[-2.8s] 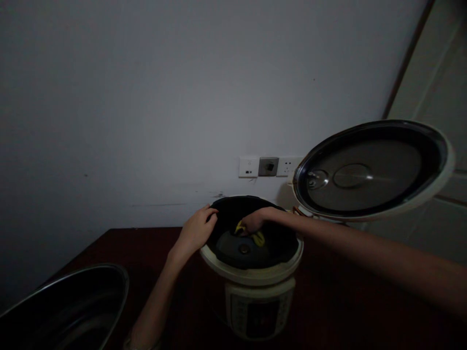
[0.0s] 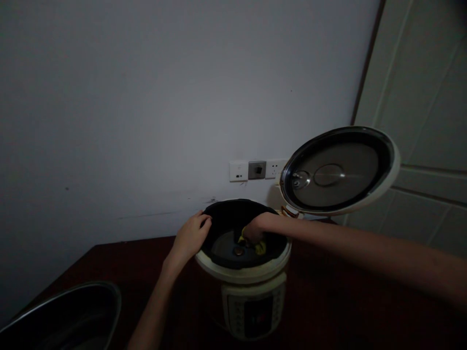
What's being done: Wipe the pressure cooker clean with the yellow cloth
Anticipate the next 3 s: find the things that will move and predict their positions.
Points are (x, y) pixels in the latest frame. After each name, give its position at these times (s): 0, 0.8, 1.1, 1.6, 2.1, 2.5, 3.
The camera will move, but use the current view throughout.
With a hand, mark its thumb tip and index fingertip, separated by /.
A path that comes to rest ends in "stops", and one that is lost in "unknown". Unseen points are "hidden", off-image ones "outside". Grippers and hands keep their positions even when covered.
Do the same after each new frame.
yellow cloth: (253, 245) (228, 241) (251, 241) (250, 253) (245, 227) (244, 230) (250, 239)
left hand: (209, 219)/(214, 219) (203, 216)/(204, 211) (195, 219)/(194, 212) (199, 218)/(199, 216) (232, 226)/(235, 201) (237, 222)/(238, 220) (240, 242)/(246, 237)
right hand: (248, 251)/(252, 248) (226, 254)/(225, 253) (249, 248)/(250, 247) (255, 257)/(253, 264) (239, 222)/(244, 223) (251, 220)/(249, 221) (281, 270)/(262, 251)

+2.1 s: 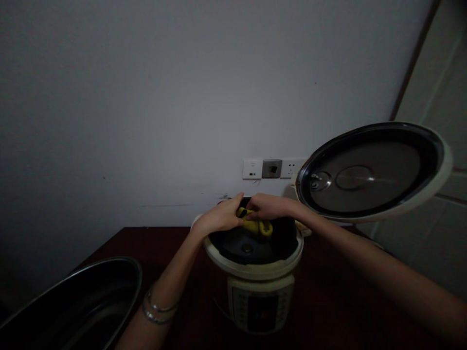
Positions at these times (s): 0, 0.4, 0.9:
yellow cloth: (255, 225) (253, 227) (260, 237)
left hand: (242, 222)/(246, 198) (246, 219)/(248, 217) (249, 238)/(256, 234)
right hand: (249, 219)/(254, 220) (260, 218)/(258, 219) (288, 271)/(270, 249)

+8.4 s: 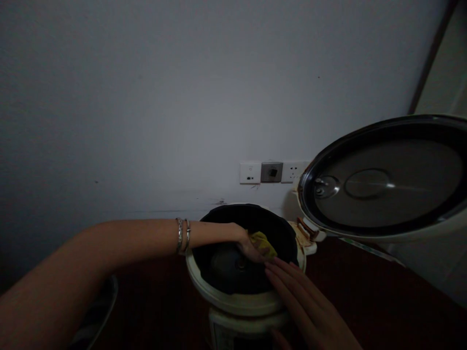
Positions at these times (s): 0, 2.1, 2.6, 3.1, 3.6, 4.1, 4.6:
yellow cloth: hidden (237, 260) (239, 260) (241, 259) (240, 255) (245, 268) (225, 256)
right hand: (278, 314)/(265, 277) (280, 320)/(268, 278) (284, 323)/(267, 279) (252, 269)/(246, 270) (256, 279)/(253, 273) (257, 304)/(258, 298) (235, 267)/(219, 269)

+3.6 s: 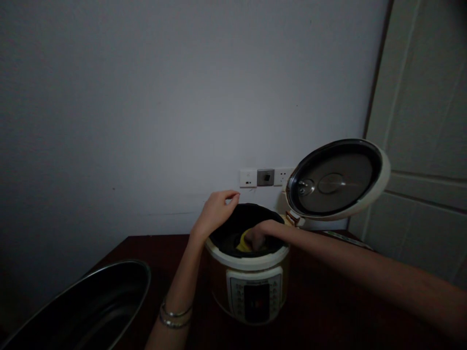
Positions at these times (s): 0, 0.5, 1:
yellow cloth: (244, 242) (248, 250) (232, 244)
left hand: (239, 196)/(243, 198) (216, 210)/(220, 217) (216, 209)/(220, 216)
right hand: (257, 258)/(255, 256) (259, 273)/(260, 271) (240, 252)/(227, 255)

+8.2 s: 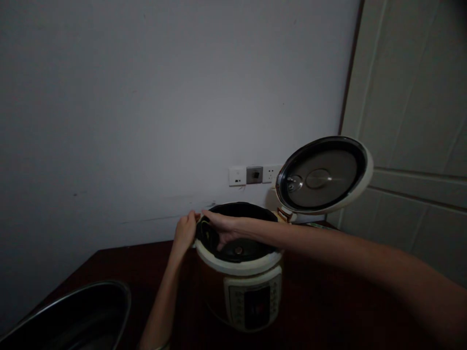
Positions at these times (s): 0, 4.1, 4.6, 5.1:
yellow cloth: (207, 231) (251, 209) (233, 221) (208, 238)
right hand: (203, 209)/(194, 232) (259, 228)/(259, 228) unknown

